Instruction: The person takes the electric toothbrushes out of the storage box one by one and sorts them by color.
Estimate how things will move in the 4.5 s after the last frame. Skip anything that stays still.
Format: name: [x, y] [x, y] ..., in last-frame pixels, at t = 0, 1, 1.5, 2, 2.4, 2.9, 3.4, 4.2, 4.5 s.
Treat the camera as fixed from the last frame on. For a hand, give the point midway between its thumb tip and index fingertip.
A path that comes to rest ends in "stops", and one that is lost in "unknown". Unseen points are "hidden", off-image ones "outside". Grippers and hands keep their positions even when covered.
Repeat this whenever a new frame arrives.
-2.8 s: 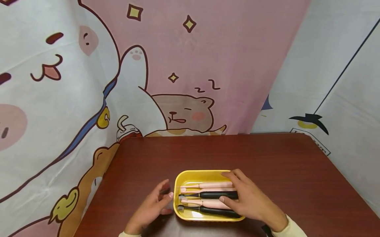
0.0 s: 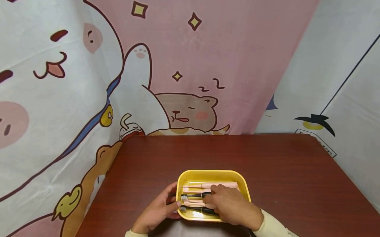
pink electric toothbrush: [208, 205] [212, 204] [215, 198] [220, 193] [220, 187] [219, 172] [215, 155] [197, 137] [193, 135]
right hand: [212, 209] [212, 207] [214, 199] [217, 191] [217, 183] [218, 166] [217, 148] [203, 134] [199, 132]

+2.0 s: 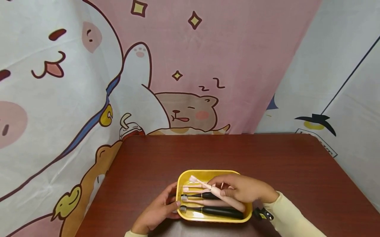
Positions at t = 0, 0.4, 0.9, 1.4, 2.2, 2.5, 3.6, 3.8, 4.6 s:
pink electric toothbrush: [220, 194] [220, 188] [219, 173] [215, 155] [198, 137] [193, 135] stops
right hand: [218, 191] [217, 184] [219, 166] [218, 148] [203, 134] [199, 132] [196, 131] stops

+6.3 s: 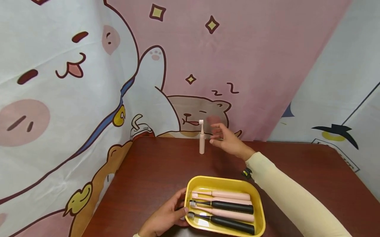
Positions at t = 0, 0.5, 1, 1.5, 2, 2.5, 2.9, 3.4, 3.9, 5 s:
right hand: [215, 134] [211, 165] [213, 179] [212, 203] [213, 216] [218, 225] [221, 227] stops

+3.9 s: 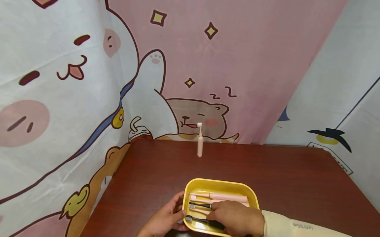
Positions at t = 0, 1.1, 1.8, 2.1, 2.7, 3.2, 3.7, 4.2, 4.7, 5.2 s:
black electric toothbrush: [220, 225] [219, 227] [220, 221] [220, 213] [227, 195] [241, 168] [245, 159] [248, 158] [255, 160] [260, 161]
right hand: [219, 229] [220, 230] [221, 221] [221, 211] [229, 194] [245, 167] [250, 158] [253, 158] [260, 159] [265, 160]

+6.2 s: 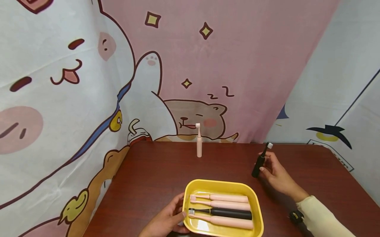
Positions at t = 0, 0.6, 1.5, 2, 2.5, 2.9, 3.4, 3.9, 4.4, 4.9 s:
right hand: [264, 162] [267, 162] [283, 156] [247, 171] [224, 193] [218, 209] [218, 218] [219, 226] [220, 230] [224, 231]

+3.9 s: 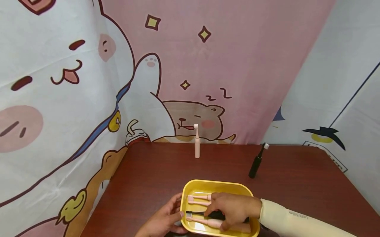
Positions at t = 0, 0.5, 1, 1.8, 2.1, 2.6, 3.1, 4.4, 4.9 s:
pink electric toothbrush: [220, 224] [220, 225] [221, 227] [222, 226] [220, 222] [218, 200] [216, 160] [208, 143] [207, 144]
right hand: [216, 225] [217, 229] [221, 230] [224, 228] [223, 224] [220, 200] [218, 159] [213, 142] [211, 143]

